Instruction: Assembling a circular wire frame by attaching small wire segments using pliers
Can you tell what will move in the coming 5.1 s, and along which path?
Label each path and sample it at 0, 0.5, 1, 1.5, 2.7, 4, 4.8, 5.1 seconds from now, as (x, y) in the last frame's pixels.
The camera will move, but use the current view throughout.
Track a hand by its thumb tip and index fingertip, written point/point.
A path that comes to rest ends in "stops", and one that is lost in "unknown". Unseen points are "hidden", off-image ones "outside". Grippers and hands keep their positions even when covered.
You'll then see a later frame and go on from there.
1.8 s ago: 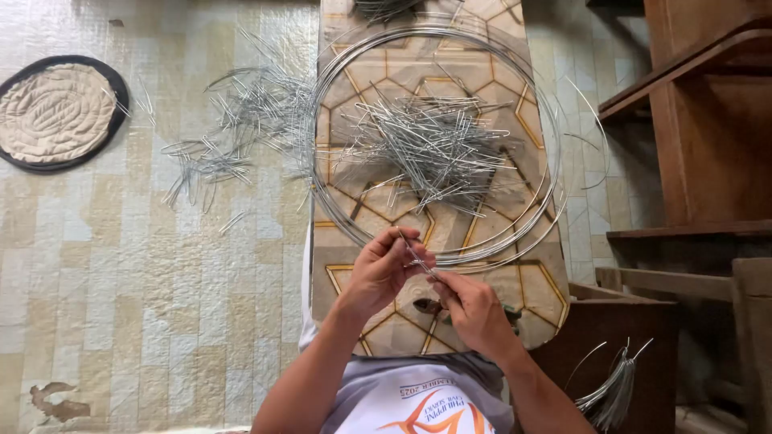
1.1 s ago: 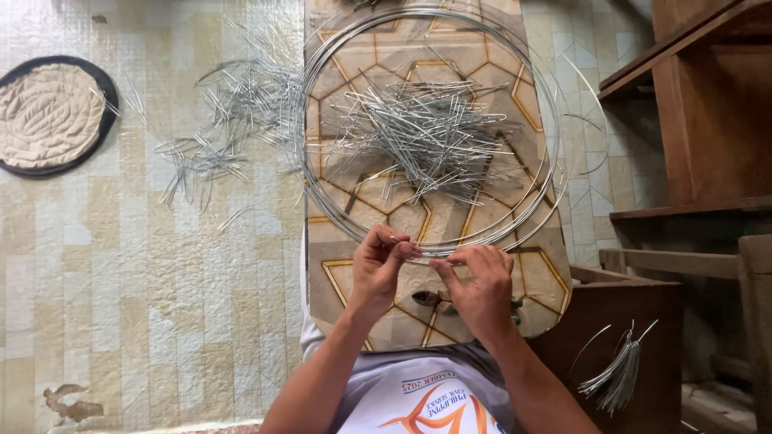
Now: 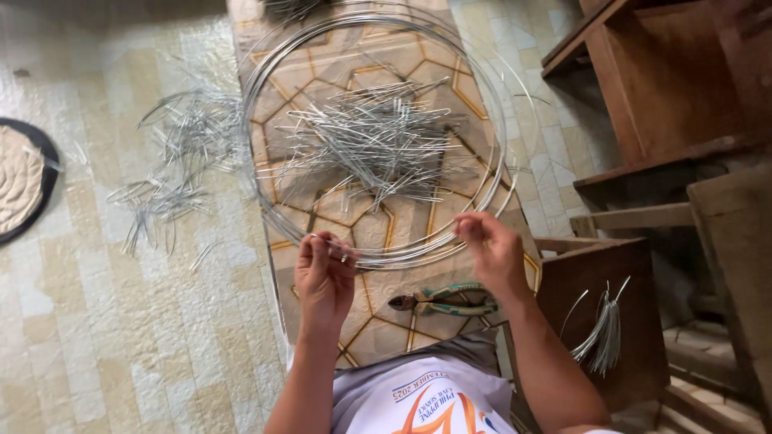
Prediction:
large wire coil: (376, 140) (391, 134) (407, 137) (396, 131) (387, 141) (370, 152) (381, 143) (394, 138)
short bent wire segment: (340, 252) (353, 267) (395, 281) (375, 291) (354, 304) (340, 294) (336, 297) (315, 293)
left hand: (316, 241)/(324, 234) (320, 237)/(328, 234) (384, 261)/(391, 240) (384, 277)/(392, 276) (353, 260)/(362, 258) (340, 253)/(347, 248) (336, 252)/(344, 247) (316, 249)/(322, 244)
right hand: (463, 224)/(454, 222) (520, 154)/(531, 129) (436, 251)/(448, 234) (444, 256)/(454, 224) (512, 129)/(512, 123) (502, 233)/(493, 221) (491, 112)/(491, 118) (519, 137)/(518, 143)

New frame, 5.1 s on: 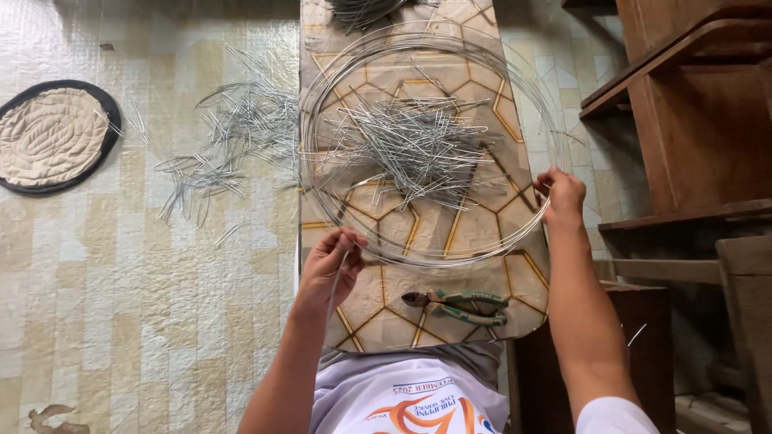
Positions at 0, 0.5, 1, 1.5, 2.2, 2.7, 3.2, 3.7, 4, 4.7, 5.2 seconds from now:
short bent wire segment: (338, 277) (356, 280) (378, 259) (397, 252) (399, 262) (394, 261) (394, 266) (405, 270) (403, 269) (399, 268) (391, 273)
left hand: (345, 237)/(352, 233) (361, 246)/(368, 243) (366, 224)/(362, 217) (386, 238)/(381, 217) (371, 244)/(376, 229) (371, 237)/(380, 227) (369, 240)/(374, 232) (413, 277)/(416, 266) (414, 280)/(411, 274) (416, 276)/(414, 277) (419, 278)/(422, 280)
right hand: (551, 168)/(549, 173) (492, 222)/(494, 229) (412, 300)/(416, 277) (427, 277)/(425, 269) (441, 295)/(450, 285) (427, 301)/(435, 287) (425, 298)/(419, 289) (427, 281)/(423, 276) (423, 281)/(416, 273) (435, 279)/(430, 277) (435, 280)/(429, 280)

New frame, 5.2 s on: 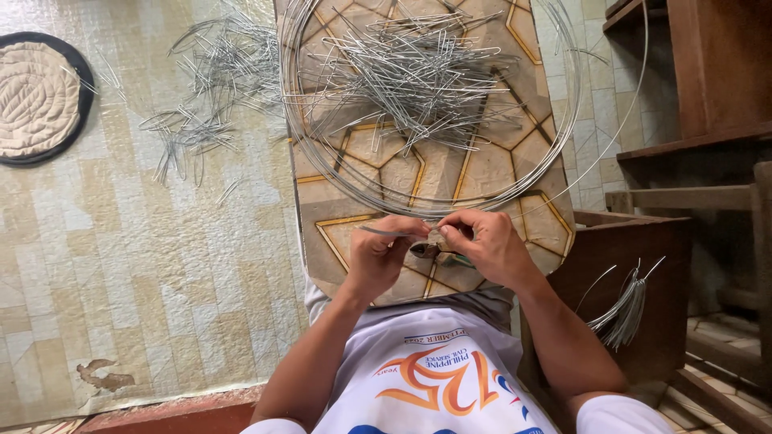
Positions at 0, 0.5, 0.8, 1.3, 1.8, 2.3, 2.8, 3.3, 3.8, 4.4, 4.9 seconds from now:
left hand: (427, 231)/(431, 234) (421, 235)/(425, 225) (382, 247)/(382, 214) (434, 239)/(437, 228) (437, 235)/(446, 226) (438, 244)/(452, 231) (454, 257)/(462, 231) (442, 227)/(452, 226) (469, 239)/(483, 231) (465, 240)/(472, 212) (459, 229)/(459, 206)
right hand: (445, 232)/(438, 232) (439, 233)/(436, 231) (445, 229)/(438, 227) (438, 232)/(435, 222) (441, 227)/(439, 234) (441, 226)/(436, 237) (443, 237)/(437, 242) (463, 226)/(468, 213) (464, 226)/(488, 215) (472, 217)/(485, 214) (481, 215)/(488, 214)

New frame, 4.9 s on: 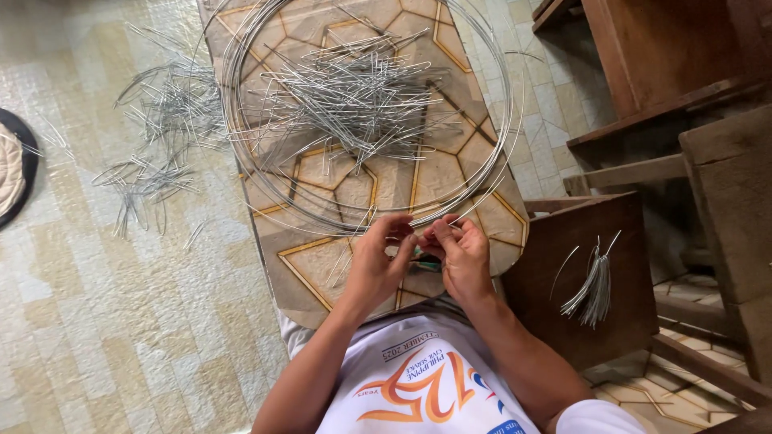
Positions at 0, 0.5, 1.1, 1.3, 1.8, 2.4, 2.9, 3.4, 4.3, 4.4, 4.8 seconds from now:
green-handled pliers: (428, 262) (428, 262) (428, 262) (428, 262) (428, 262) (428, 262) (428, 262) (424, 261) (447, 261) stops
left hand: (414, 238)/(411, 216) (431, 237)/(426, 217) (465, 226)/(458, 226) (462, 224)/(457, 226) (465, 224)/(458, 228) (465, 223)/(458, 229) (391, 224)/(398, 227) (381, 239)/(378, 236) (379, 243)/(384, 237) stops
right hand: (437, 221)/(444, 219) (435, 220)/(442, 220) (426, 248)/(442, 231) (427, 247)/(436, 230) (428, 246)/(433, 234) (432, 245)/(432, 237) (426, 255)/(431, 228) (439, 278)/(440, 263) (462, 268)/(453, 274) (460, 268)/(452, 275) (455, 269)/(445, 270)

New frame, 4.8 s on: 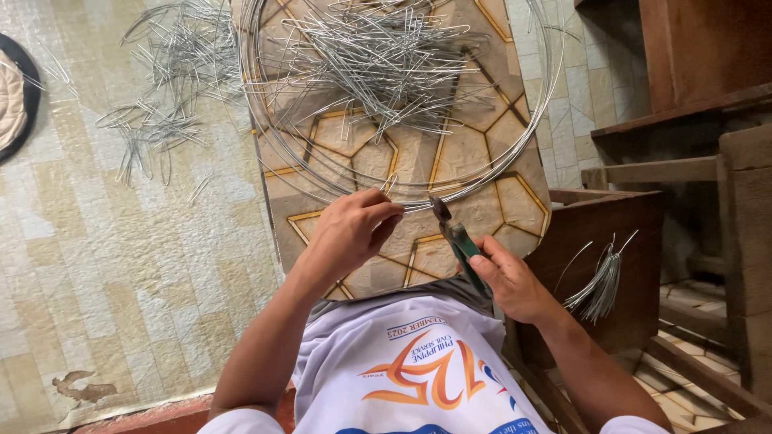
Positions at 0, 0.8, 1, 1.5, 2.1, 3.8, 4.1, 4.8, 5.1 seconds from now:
green-handled pliers: (463, 245) (465, 249) (465, 251) (464, 242) (468, 237) (444, 247) stops
right hand: (472, 255)/(461, 254) (444, 270)/(451, 263) (443, 265)/(451, 266) (447, 253)/(459, 270) (449, 252)/(464, 269) (438, 263)/(450, 227) stops

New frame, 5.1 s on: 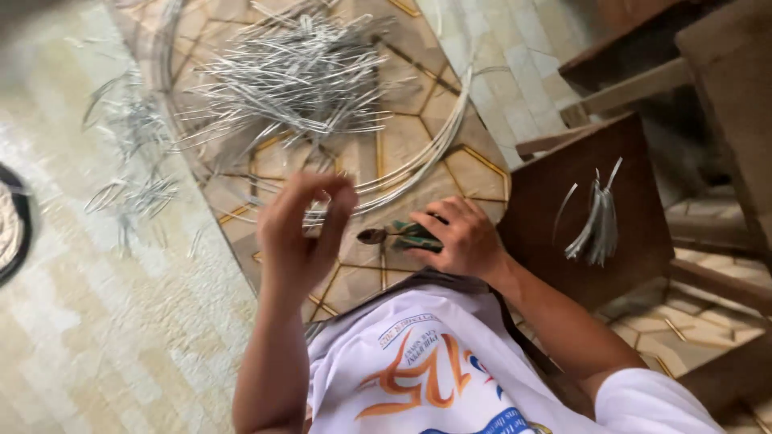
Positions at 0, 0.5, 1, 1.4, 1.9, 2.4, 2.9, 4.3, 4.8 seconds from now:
short bent wire segment: (322, 185) (320, 164) (329, 181) (334, 188) (334, 196) (334, 195) (336, 195) (326, 194) (323, 197)
left hand: (357, 199)/(354, 186) (337, 180)/(332, 173) (314, 169)/(319, 156) (322, 183)/(325, 167) (312, 189)/(320, 180) (311, 183)/(320, 180) (315, 182)/(321, 181) (306, 187)/(313, 162) (305, 188)/(310, 166)
right hand: (405, 254)/(410, 216) (407, 253)/(409, 219) (345, 195)/(341, 179) (350, 203)/(346, 192) (352, 207)/(347, 217) (349, 206)/(347, 219) (349, 206)/(349, 218) (344, 209)/(346, 214) (344, 214)/(342, 213)

